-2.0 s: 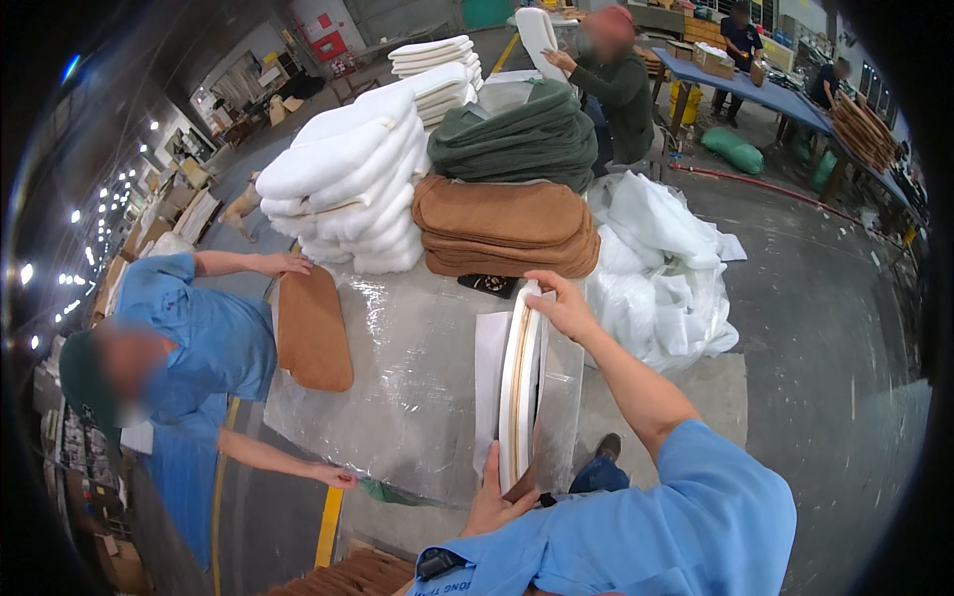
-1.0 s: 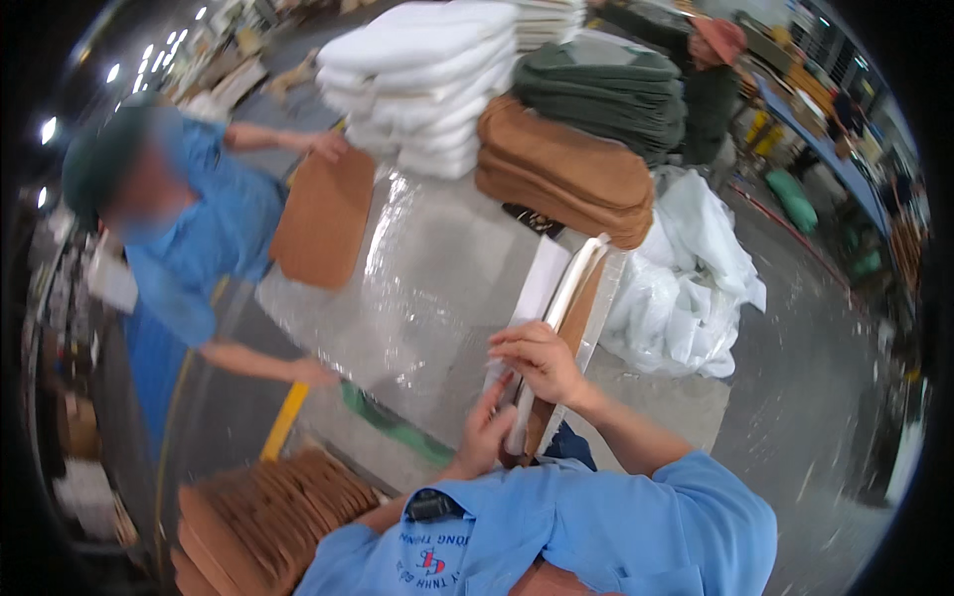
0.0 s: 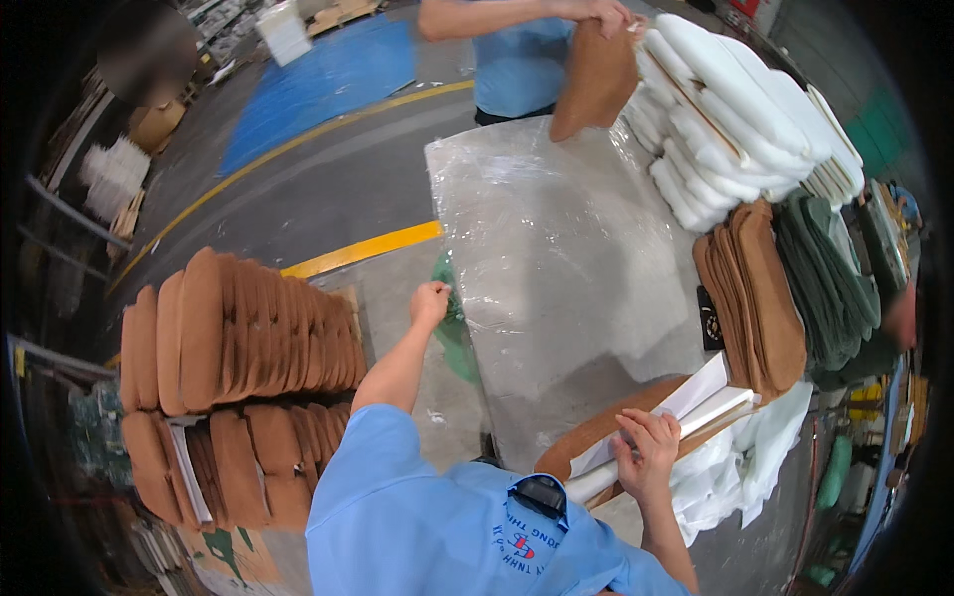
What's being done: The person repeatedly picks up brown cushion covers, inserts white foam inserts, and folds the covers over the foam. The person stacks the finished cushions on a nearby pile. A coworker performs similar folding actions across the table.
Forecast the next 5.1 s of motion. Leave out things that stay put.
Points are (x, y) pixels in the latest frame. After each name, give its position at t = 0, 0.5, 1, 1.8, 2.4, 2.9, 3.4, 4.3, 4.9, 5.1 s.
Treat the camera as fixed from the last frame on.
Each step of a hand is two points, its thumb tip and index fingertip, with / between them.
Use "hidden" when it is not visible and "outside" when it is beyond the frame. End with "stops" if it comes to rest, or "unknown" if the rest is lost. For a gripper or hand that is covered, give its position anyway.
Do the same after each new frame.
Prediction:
brown cushion cover with white foam insert: (644, 432) (677, 423) (673, 412) (657, 421) (684, 433) (688, 414) (687, 403) (701, 362) (728, 371) (715, 368)
left hand: (447, 285)/(446, 290) (431, 249)/(420, 241) (755, 355)/(758, 355) (744, 372)/(736, 380) (742, 376)/(732, 388) (737, 367)/(736, 368) (705, 296)/(708, 318) (721, 303)/(706, 334) (769, 352)/(737, 354) (746, 303)/(739, 330)
right hand: (615, 441)/(621, 421) (600, 429)/(610, 415) (587, 425)/(595, 410) (737, 383)/(718, 401) (709, 395)/(704, 407) (732, 382)/(737, 377) (732, 373)/(723, 369) (729, 375)/(727, 371) (727, 364)/(728, 359) (723, 357)/(722, 353)

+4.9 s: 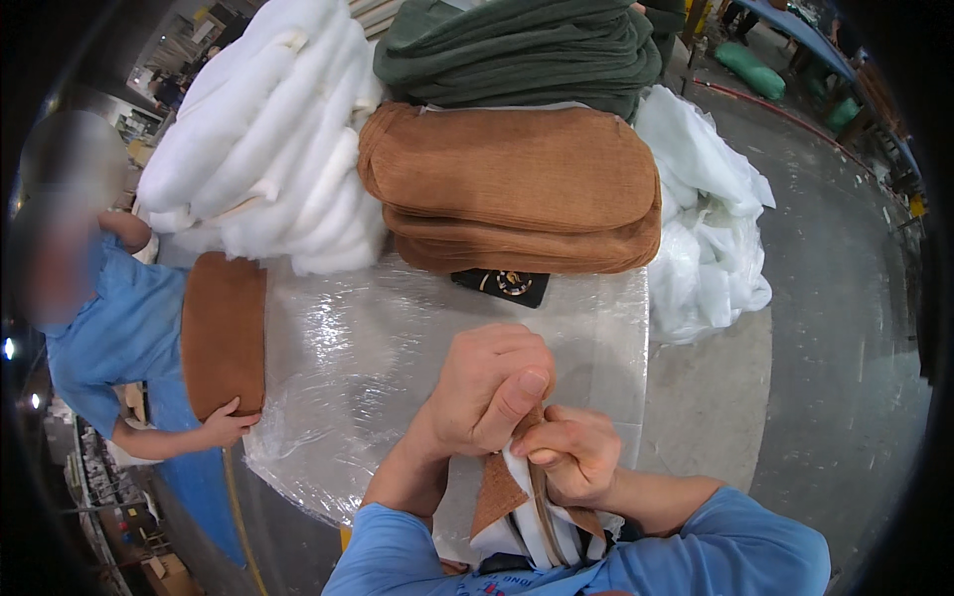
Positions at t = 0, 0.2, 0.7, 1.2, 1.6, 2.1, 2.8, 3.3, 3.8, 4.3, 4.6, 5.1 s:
brown cushion cover with white foam insert: (522, 489) (512, 481) (508, 465) (496, 449) (480, 469) (464, 515) (498, 517) (511, 514) (530, 515) (517, 519) (514, 521) (511, 505)
left hand: (544, 381)/(528, 392) (450, 338)/(502, 342) (483, 438)/(518, 440) (436, 326)/(479, 337) (458, 358)/(489, 366) (384, 383)/(433, 366) (444, 379)/(472, 367) (474, 409)/(482, 363) (483, 372)/(488, 356) (453, 393)/(468, 389) (468, 400)/(487, 387) (468, 404)/(481, 397)
right hand: (523, 451)/(515, 445) (507, 450)/(503, 447) (533, 455)/(526, 447) (521, 447)/(513, 452) (486, 447)/(482, 443) (432, 453)/(425, 450) (487, 425)/(498, 391) (494, 401)/(494, 415) (490, 407)/(495, 405) (472, 442)/(485, 434) (479, 426)/(489, 420) (482, 347)/(461, 356)

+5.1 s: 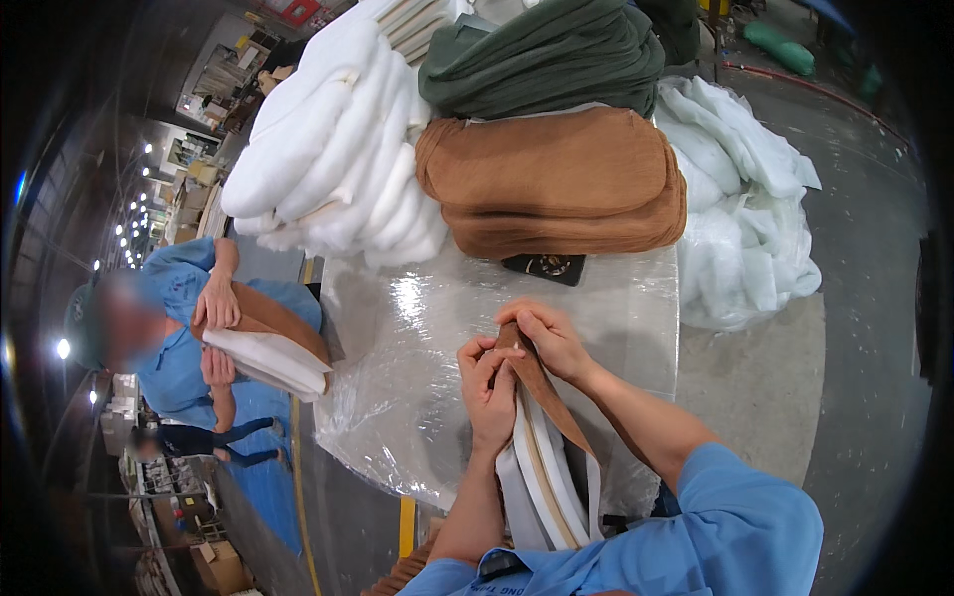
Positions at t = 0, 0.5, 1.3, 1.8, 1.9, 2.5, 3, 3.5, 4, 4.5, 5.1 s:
brown cushion cover with white foam insert: (543, 454) (541, 456) (535, 436) (532, 436) (536, 432) (545, 436) (541, 433) (528, 439) (492, 457) (520, 470) (540, 443)
left hand: (510, 362)/(521, 354) (499, 364)/(506, 357) (472, 272)/(486, 249) (481, 287)/(506, 266) (487, 291)/(521, 276) (473, 298)/(533, 300) (486, 297)/(522, 314) (503, 406)/(516, 390) (503, 556)/(513, 531) (437, 542)/(434, 520) (457, 529)/(407, 512)
right hand: (520, 311)/(505, 322) (480, 321)/(492, 343) (514, 273)/(492, 268) (497, 284)/(497, 262) (514, 288)/(514, 271) (521, 334)/(540, 326) (501, 299)/(504, 313) (483, 317)/(485, 329) (452, 315)/(466, 318) (628, 347)/(630, 361) (691, 329)/(672, 336)

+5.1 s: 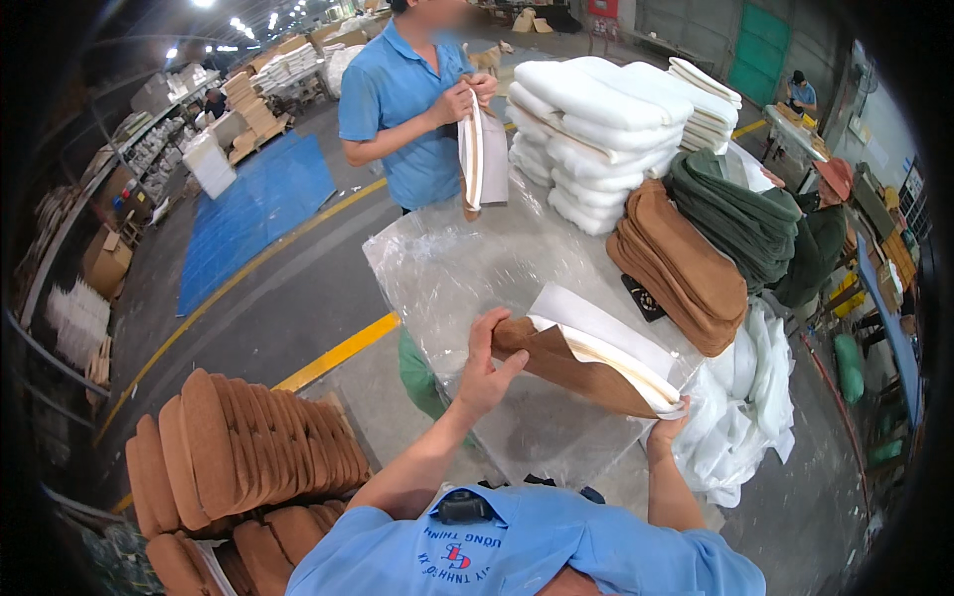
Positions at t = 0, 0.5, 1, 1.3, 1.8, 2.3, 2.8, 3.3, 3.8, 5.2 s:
brown cushion cover with white foam insert: (590, 362) (607, 365) (596, 370) (580, 368) (560, 357) (554, 374) (563, 356) (559, 356) (552, 371) (502, 390)
left hand: (523, 355)/(507, 313) (544, 354)/(540, 303) (529, 334)/(517, 309) (481, 297)/(490, 291) (457, 265)/(487, 272) (475, 269)/(510, 272) (508, 303)/(514, 301) (491, 285)/(500, 286) (506, 243)/(525, 267) (375, 375)/(378, 382)
right hand: (689, 393)/(675, 390) (687, 415)/(671, 408) (679, 412)/(660, 411) (662, 416)/(646, 410) (623, 413)/(608, 421) (588, 365)/(577, 370) (498, 248)/(499, 275) (512, 268)/(505, 290) (506, 284)/(493, 293) (593, 348)/(573, 365)

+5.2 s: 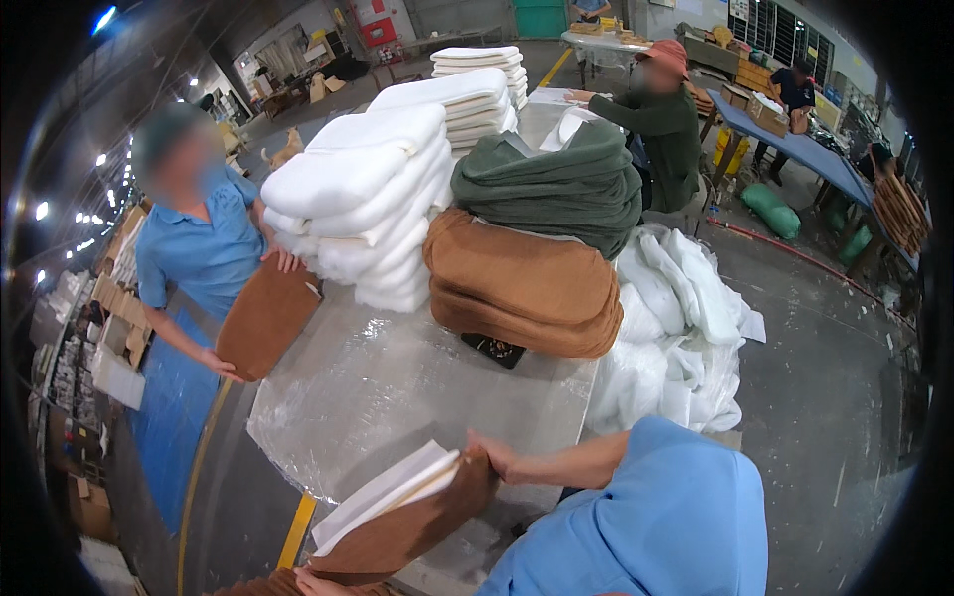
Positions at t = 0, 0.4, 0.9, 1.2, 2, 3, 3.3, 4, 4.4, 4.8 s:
brown cushion cover with white foam insert: (402, 519) (418, 484) (438, 474) (445, 466) (462, 463) (452, 459) (455, 462) (457, 460) (429, 474) (425, 473)
left hand: (300, 555)/(309, 556) (428, 570)/(429, 571) (485, 563)/(475, 551) (470, 504)/(424, 481) (402, 374)/(405, 366) (389, 397)/(400, 395) (390, 399)/(401, 395) (454, 546)/(469, 534) (453, 585)/(455, 563) (448, 570)/(437, 556)
right hand: (468, 432)/(459, 457) (430, 344)/(425, 376) (390, 340)/(384, 370) (408, 351)/(395, 370) (409, 381)/(420, 383) (398, 391)/(410, 395) (388, 378)/(382, 383) (388, 371)/(387, 374) (384, 360)/(387, 368) (397, 357)/(402, 363)

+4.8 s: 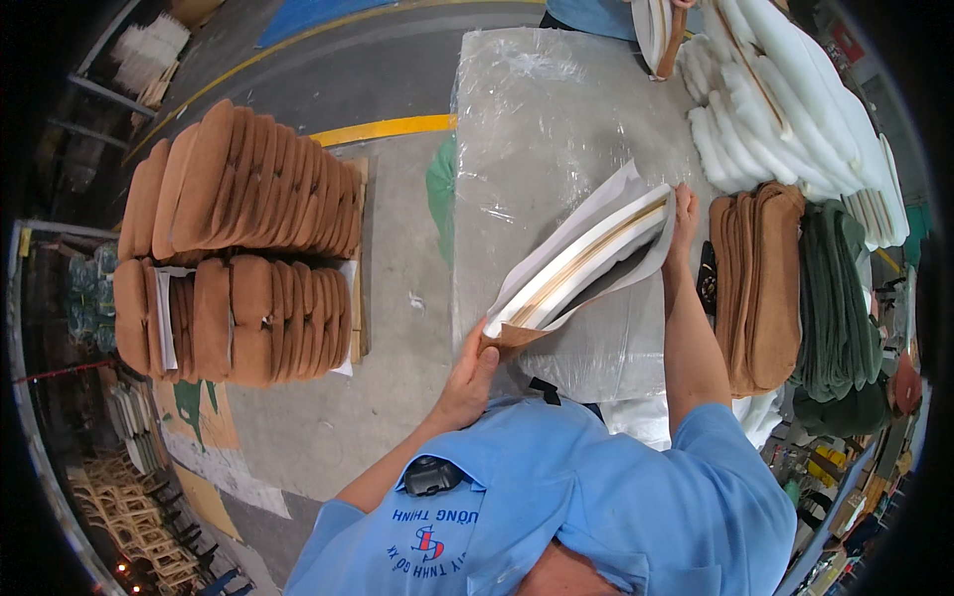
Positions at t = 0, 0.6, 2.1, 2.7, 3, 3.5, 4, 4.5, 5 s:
brown cushion cover with white foam insert: (584, 264) (577, 318) (552, 338) (515, 367) (505, 371) (510, 369) (505, 379) (499, 391) (502, 379)
left hand: (491, 348)/(486, 317) (465, 311)/(475, 306) (419, 231)/(433, 256) (459, 245)/(463, 264) (509, 324)/(525, 308) (560, 370)/(551, 354) (573, 389)/(563, 371) (571, 394)/(560, 378) (534, 350)/(523, 335)
right hand: (683, 184)/(671, 188) (694, 301)/(687, 290) (677, 365)/(654, 355) (604, 439)/(595, 413) (589, 442)/(586, 412) (549, 422)/(548, 396) (562, 407)/(556, 388) (543, 376)/(541, 376) (553, 382)/(553, 372)

